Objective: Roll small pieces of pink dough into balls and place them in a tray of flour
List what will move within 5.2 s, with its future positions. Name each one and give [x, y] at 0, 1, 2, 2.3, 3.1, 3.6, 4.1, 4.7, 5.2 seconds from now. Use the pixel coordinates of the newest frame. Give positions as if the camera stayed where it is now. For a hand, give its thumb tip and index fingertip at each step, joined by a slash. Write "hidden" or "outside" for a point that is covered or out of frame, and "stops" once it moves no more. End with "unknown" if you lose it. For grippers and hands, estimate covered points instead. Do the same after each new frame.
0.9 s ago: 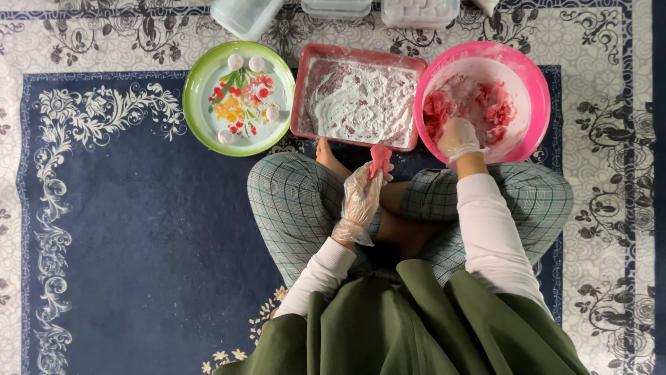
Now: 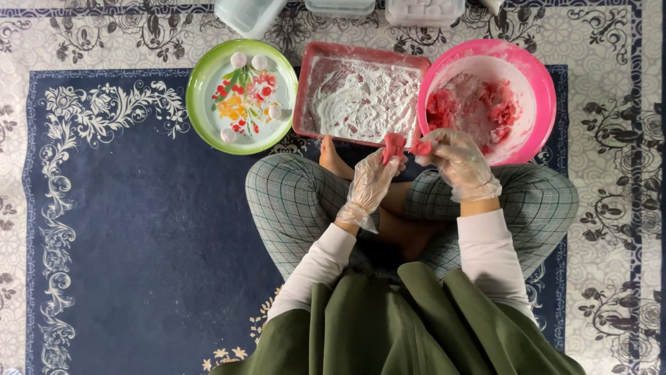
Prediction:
larger piece of pink dough: [393, 147] [386, 160] [395, 161] [397, 164] [396, 167] [393, 159] [399, 158] [378, 156] [388, 164]
small bit of pink dough: [423, 148] [409, 166] hidden hidden hidden hidden hidden hidden hidden
left hand: [395, 158]/[399, 155] [396, 165]/[388, 174] [402, 168]/[401, 179] [399, 162]/[401, 179] [407, 175]/[402, 178] [393, 165]/[389, 174] [393, 162]/[393, 185] [382, 157]/[387, 163] [390, 159]/[391, 167]
right hand: [427, 145]/[421, 141] [403, 166]/[399, 160] [448, 138]/[447, 139] [440, 145]/[447, 125] [395, 164]/[396, 156] [392, 153]/[394, 156] [410, 141]/[408, 152] [402, 150]/[382, 149] [375, 159]/[376, 164]

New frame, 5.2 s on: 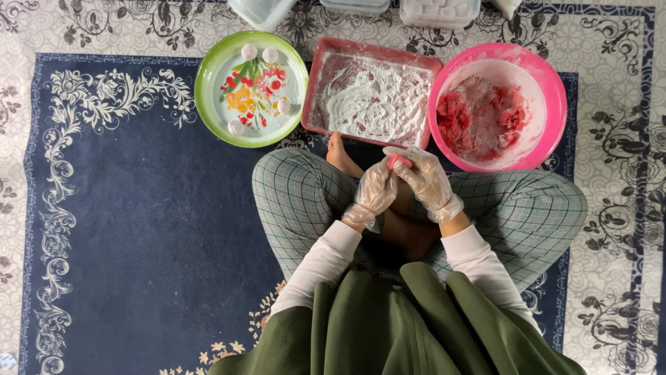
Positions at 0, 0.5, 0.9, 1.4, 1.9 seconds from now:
larger piece of pink dough: [400, 162] [404, 161] [415, 148] [406, 123] [395, 125]
left hand: [402, 158]/[403, 166] [407, 169]/[410, 174] [414, 156]/[412, 167] [393, 122]/[402, 136] [392, 119]/[396, 130]
right hand: [387, 157]/[387, 163] [405, 142]/[400, 153] [422, 126]/[418, 142] [402, 122]/[401, 117] [417, 117]/[402, 112]

